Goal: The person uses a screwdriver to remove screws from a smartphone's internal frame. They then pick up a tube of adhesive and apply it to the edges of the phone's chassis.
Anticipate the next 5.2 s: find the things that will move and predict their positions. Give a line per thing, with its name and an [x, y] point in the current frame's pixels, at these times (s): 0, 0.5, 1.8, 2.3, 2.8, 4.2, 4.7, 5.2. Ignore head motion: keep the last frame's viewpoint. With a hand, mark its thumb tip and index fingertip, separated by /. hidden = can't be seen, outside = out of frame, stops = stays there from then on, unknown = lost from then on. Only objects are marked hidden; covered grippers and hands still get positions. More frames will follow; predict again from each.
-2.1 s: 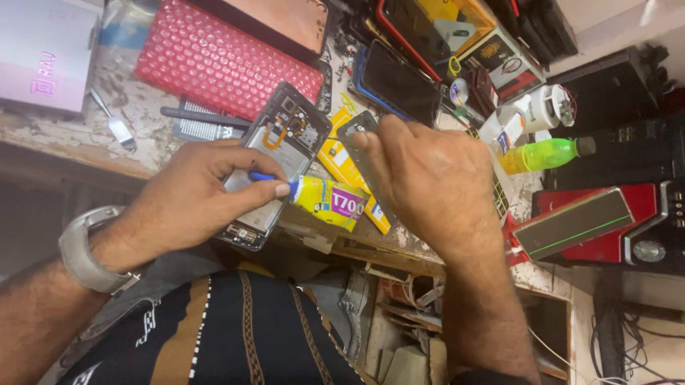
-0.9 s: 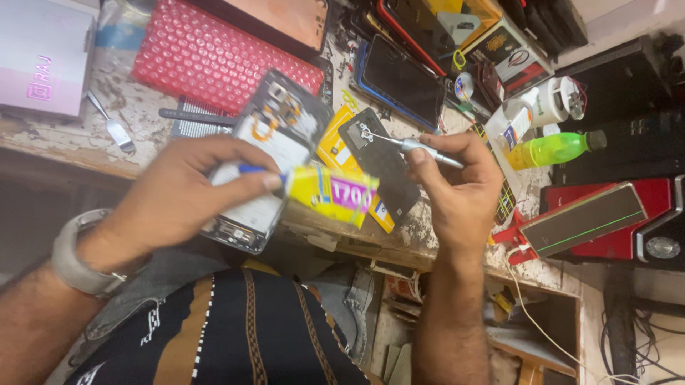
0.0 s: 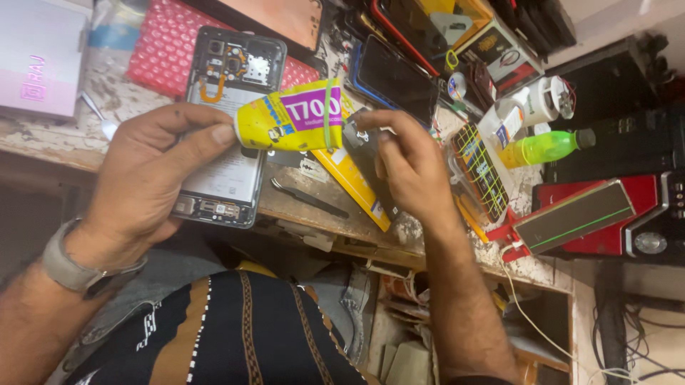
opened smartphone chassis: [229, 126] [233, 126] [235, 126] [237, 126] [240, 127] [255, 141] [258, 131] [263, 129]
yellow T7000 adhesive tube: [289, 119] [297, 123] [300, 127] [302, 125] [302, 126] [320, 171] stops
small blue tube cap: hidden hidden hidden hidden hidden [241, 156] [252, 160] [256, 161]
silver precision screwdriver: hidden hidden hidden [384, 159] [411, 172] [434, 196] [438, 187] [441, 171]
left hand: [221, 132]/[231, 123] [224, 136]/[234, 127] [229, 140]/[237, 130] [232, 138]/[239, 127] [236, 140]/[242, 130] [260, 170]/[265, 160] [260, 173]/[271, 164] [262, 174]/[271, 159]
right hand: [382, 136]/[364, 120] [338, 158]/[351, 105] [340, 148]/[345, 101] [363, 156]/[373, 108] [404, 172]/[406, 151] [425, 192]/[438, 182] [437, 187]/[445, 182] [435, 171]/[446, 166]

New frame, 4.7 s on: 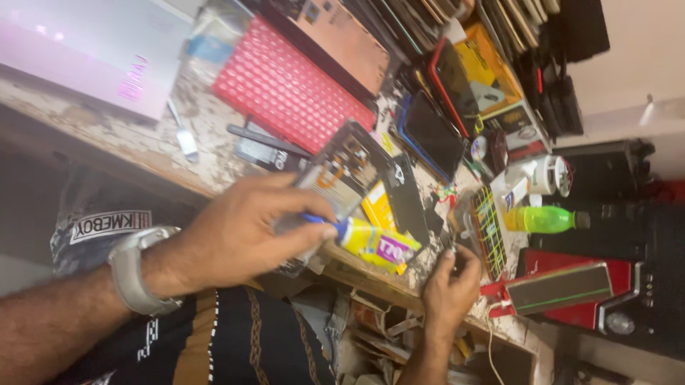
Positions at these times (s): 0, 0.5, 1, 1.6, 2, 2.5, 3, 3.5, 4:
opened smartphone chassis: [326, 195] [331, 194] [330, 202] [365, 247] [373, 248] [354, 236] [366, 264] stops
yellow T7000 adhesive tube: [379, 245] [378, 246] [383, 243] [404, 275] [422, 282] [497, 308] [468, 257] [453, 246] [459, 248]
small blue tube cap: [316, 220] [320, 222] [316, 215] [351, 258] [362, 265] [356, 277] [349, 289] stops
silver precision screwdriver: [451, 251] [457, 238] [459, 257] [470, 285] hidden hidden hidden hidden hidden
left hand: [324, 235]/[331, 226] [327, 238]/[333, 222] [335, 234]/[336, 223] [366, 271]/[369, 260] [375, 279]/[374, 267] [348, 263]/[351, 255] [356, 304]/[366, 292] stops
right hand: [450, 252]/[457, 247] [451, 237]/[462, 234] [459, 249]/[469, 244] [400, 263]/[391, 262] [426, 271]/[409, 277] [507, 306]/[502, 302] [471, 253]/[463, 248] [455, 242]/[447, 240] [462, 242]/[452, 242]

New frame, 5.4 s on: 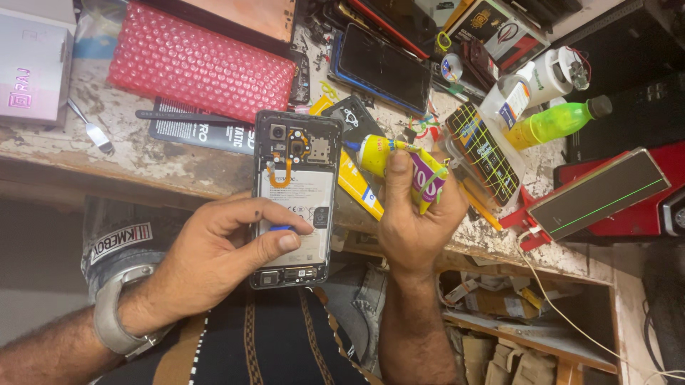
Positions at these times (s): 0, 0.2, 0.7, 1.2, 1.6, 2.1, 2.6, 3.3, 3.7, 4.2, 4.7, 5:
opened smartphone chassis: [295, 199] [293, 196] [288, 193] [285, 186] [281, 182] [273, 171] [264, 160] [250, 148] [243, 143] [238, 143] [231, 144] [231, 145]
yellow T7000 adhesive tube: [400, 166] [397, 167] [391, 175] [387, 184] [384, 191] [379, 197] [375, 203] [373, 215] [370, 221] [371, 228] [363, 235] [354, 236]
small blue tube cap: [280, 228] [279, 225] [275, 220] [272, 212] [268, 207] hidden hidden hidden hidden hidden hidden hidden
left hand: [290, 243]/[304, 231] [288, 240]/[301, 226] [285, 234]/[297, 221] [281, 225]/[294, 214] [278, 219]/[291, 209] [270, 210]/[286, 199] [262, 198]/[279, 188] [248, 184]/[267, 174] [242, 175]/[261, 166] [240, 178]/[258, 167] [236, 177]/[254, 164] [236, 182]/[255, 170]
right hand: [397, 158]/[391, 165] [396, 158]/[388, 164] [390, 165]/[384, 174] [386, 174]/[381, 187] [382, 178]/[379, 195] [376, 185]/[375, 198] [369, 191]/[369, 201] [366, 201]/[369, 212] [365, 208]/[370, 219] [364, 215]/[369, 235] [355, 221]/[360, 239] [346, 225]/[350, 235]

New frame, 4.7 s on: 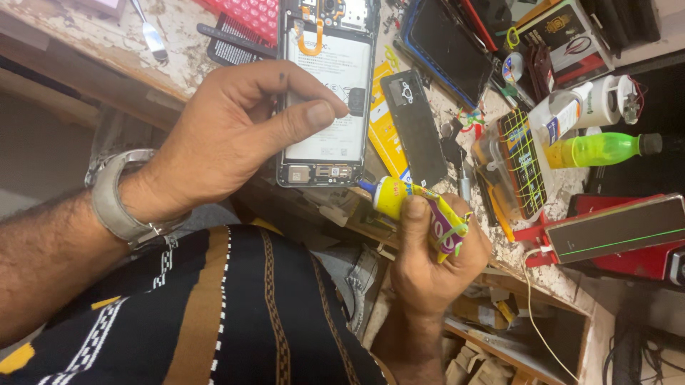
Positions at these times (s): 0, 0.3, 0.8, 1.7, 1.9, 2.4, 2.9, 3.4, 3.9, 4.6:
opened smartphone chassis: [325, 79] [327, 80] [325, 83] [331, 97] [336, 98] [340, 109] [352, 129] [367, 153] [374, 165] [375, 185]
yellow T7000 adhesive tube: [418, 211] [409, 210] [403, 213] [373, 214] [373, 211] [378, 204] [388, 196] [397, 191] [411, 181] [426, 167]
small blue tube cap: hidden hidden hidden hidden hidden hidden hidden hidden [329, 214] [331, 232]
left hand: [324, 116]/[337, 108] [324, 120]/[338, 114] [326, 123]/[341, 119] [331, 148]/[349, 144] [331, 153]/[350, 151] [323, 165]/[346, 169] [324, 188]/[345, 197] [328, 215]/[343, 220] [334, 232]/[348, 236] [337, 252]/[348, 256]
right hand: [417, 194]/[412, 214] [406, 196]/[402, 207] [398, 200]/[400, 203] [368, 203]/[375, 201] [367, 198]/[373, 199] [374, 189]/[376, 200] [383, 183]/[384, 192] [394, 177]/[395, 185] [411, 168]/[409, 176] [427, 153]/[421, 175]

